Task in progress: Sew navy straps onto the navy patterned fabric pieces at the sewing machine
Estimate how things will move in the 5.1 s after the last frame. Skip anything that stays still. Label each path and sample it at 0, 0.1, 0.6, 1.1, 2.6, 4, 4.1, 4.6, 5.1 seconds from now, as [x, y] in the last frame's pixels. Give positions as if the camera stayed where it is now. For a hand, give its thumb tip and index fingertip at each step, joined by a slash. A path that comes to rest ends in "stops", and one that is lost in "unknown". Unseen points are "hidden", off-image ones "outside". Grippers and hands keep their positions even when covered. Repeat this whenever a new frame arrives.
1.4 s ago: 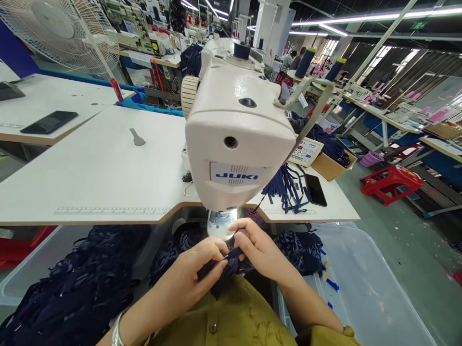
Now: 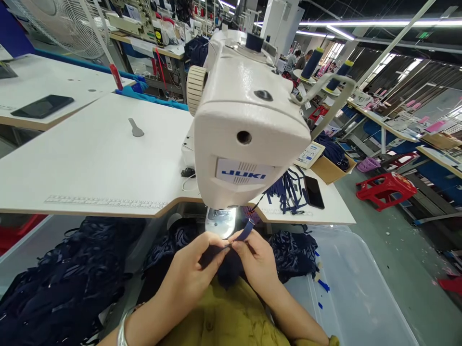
navy patterned fabric piece: [228, 267] [228, 267] [226, 263] [226, 266] [225, 247] [229, 250] [230, 249] [237, 242] [254, 280]
navy strap: [244, 234] [244, 228] [244, 228] [250, 245] [226, 220] [229, 218] [229, 218] [230, 217] hidden
left hand: [225, 251]/[226, 249] [227, 249]/[223, 249] [227, 247]/[223, 245] [217, 253]/[219, 259] [207, 245]/[229, 235] [226, 235]/[227, 220] [226, 235]/[226, 220] [225, 235]/[231, 219] [197, 262]/[206, 267]
right hand: [233, 241]/[227, 243] [235, 236]/[229, 238] [233, 240]/[230, 235] [233, 246]/[232, 249] [232, 214]/[235, 213] [234, 200]/[229, 197] [237, 201]/[235, 198] unknown

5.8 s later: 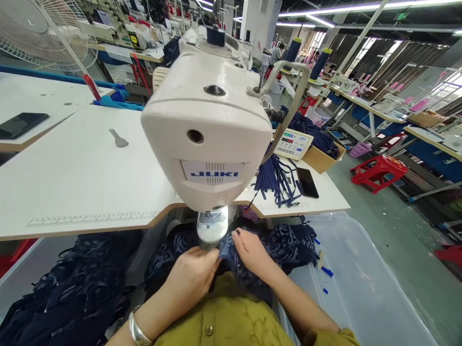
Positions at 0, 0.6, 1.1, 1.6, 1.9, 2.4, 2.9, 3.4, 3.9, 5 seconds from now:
navy patterned fabric piece: [231, 258] [226, 261] [212, 257] [224, 250] stops
left hand: [217, 258]/[215, 267] [223, 260]/[223, 255] [200, 241]/[203, 233] [208, 242]/[223, 228] [206, 235]/[218, 221] [205, 235]/[218, 221] [203, 235]/[216, 221] [209, 234]/[217, 220] [201, 243]/[218, 225] [204, 242]/[220, 225]
right hand: [233, 234]/[237, 246] [227, 238]/[224, 243] [219, 238]/[213, 231] [229, 213]/[229, 213] [227, 208]/[230, 209] [230, 210]/[230, 210] [227, 211]/[225, 212] [228, 209]/[230, 213] [226, 212]/[227, 212] [228, 209]/[225, 204]

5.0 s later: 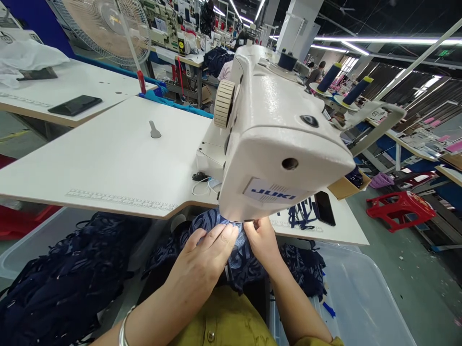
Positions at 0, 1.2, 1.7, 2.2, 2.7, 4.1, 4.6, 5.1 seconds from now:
navy patterned fabric piece: [240, 258] [255, 264] [235, 271] [244, 266] [234, 264] [232, 263] [240, 263] [241, 263]
navy strap: hidden hidden hidden [295, 207] [265, 220] [251, 221] [243, 225] hidden
left hand: [223, 248]/[239, 234] [251, 275]/[253, 238] [234, 243]/[233, 236] [243, 254]/[242, 235] [224, 251]/[240, 239] [226, 247]/[240, 236] [234, 248]/[244, 238] [240, 242]/[244, 229]
right hand: [247, 218]/[245, 213] [267, 238]/[268, 235] [291, 194]/[289, 194] [296, 196]/[293, 198] [257, 222]/[251, 216] [244, 223]/[244, 215] [246, 218]/[244, 212] [242, 207]/[237, 204]

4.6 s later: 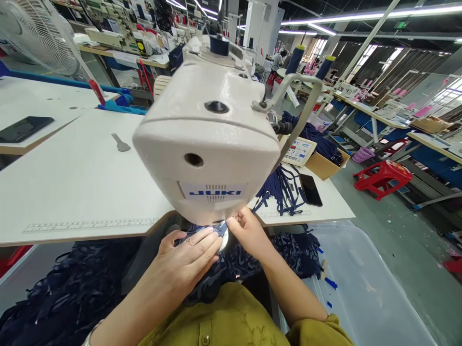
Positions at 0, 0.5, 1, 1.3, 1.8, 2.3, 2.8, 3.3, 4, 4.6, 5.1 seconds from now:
left hand: [214, 253]/[224, 240] [220, 245]/[223, 230] [220, 245]/[223, 230] [218, 246]/[221, 231] [219, 250]/[221, 232] [221, 248]/[225, 232] [222, 246]/[224, 229] [219, 247]/[221, 230] [218, 258]/[229, 242] [202, 260]/[221, 239] [208, 254]/[221, 235]
right hand: [227, 219]/[225, 213] [222, 208]/[217, 206] [218, 208]/[218, 212] [217, 208]/[215, 207] [217, 208]/[214, 204] [219, 209]/[214, 206] [219, 208]/[215, 209] unknown

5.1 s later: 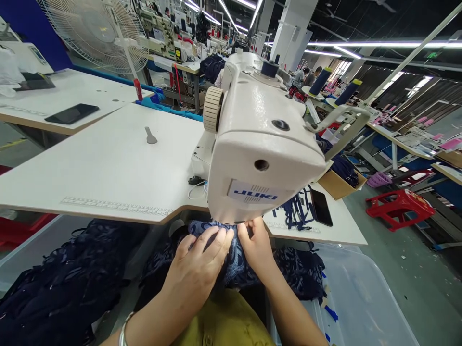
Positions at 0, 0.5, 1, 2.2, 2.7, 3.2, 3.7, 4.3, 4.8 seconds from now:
navy patterned fabric piece: [235, 261] [237, 261] [245, 258] [227, 256] [230, 259] [232, 260] [230, 261] [232, 262] [235, 261]
left hand: [220, 251]/[234, 236] [222, 249]/[235, 233] [225, 246]/[233, 232] [212, 256]/[234, 242] [213, 255]/[231, 239] [213, 254]/[232, 237] [212, 254]/[231, 237] [210, 254]/[230, 238] [212, 264]/[237, 253]
right hand: [241, 224]/[242, 223] [241, 224]/[241, 226] [267, 236]/[268, 240] [244, 232]/[236, 224] [240, 225]/[233, 229] [241, 224]/[235, 229] [240, 224]/[233, 231] [242, 223]/[235, 227] [241, 234]/[241, 232]

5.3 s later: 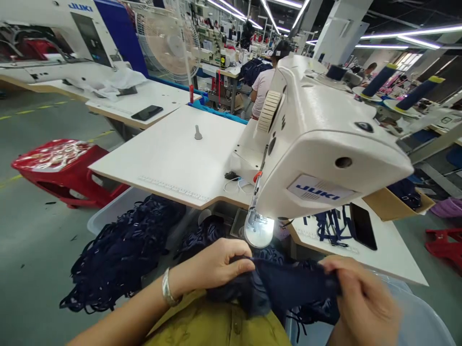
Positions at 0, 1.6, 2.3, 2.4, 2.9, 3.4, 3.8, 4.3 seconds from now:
navy patterned fabric piece: [271, 284] [285, 261] [277, 260] [280, 265] [262, 267] [266, 268] [275, 267] [258, 265]
navy strap: hidden [222, 225] [240, 245] [277, 241] [266, 242] [269, 248] [275, 247] [259, 254]
right hand: [349, 268]/[342, 268] [354, 249]/[362, 245] [313, 247]/[310, 241] [299, 249]/[294, 246] [272, 251]/[265, 242] [274, 255]/[266, 233] [288, 244]/[280, 246] [264, 267]/[259, 267]

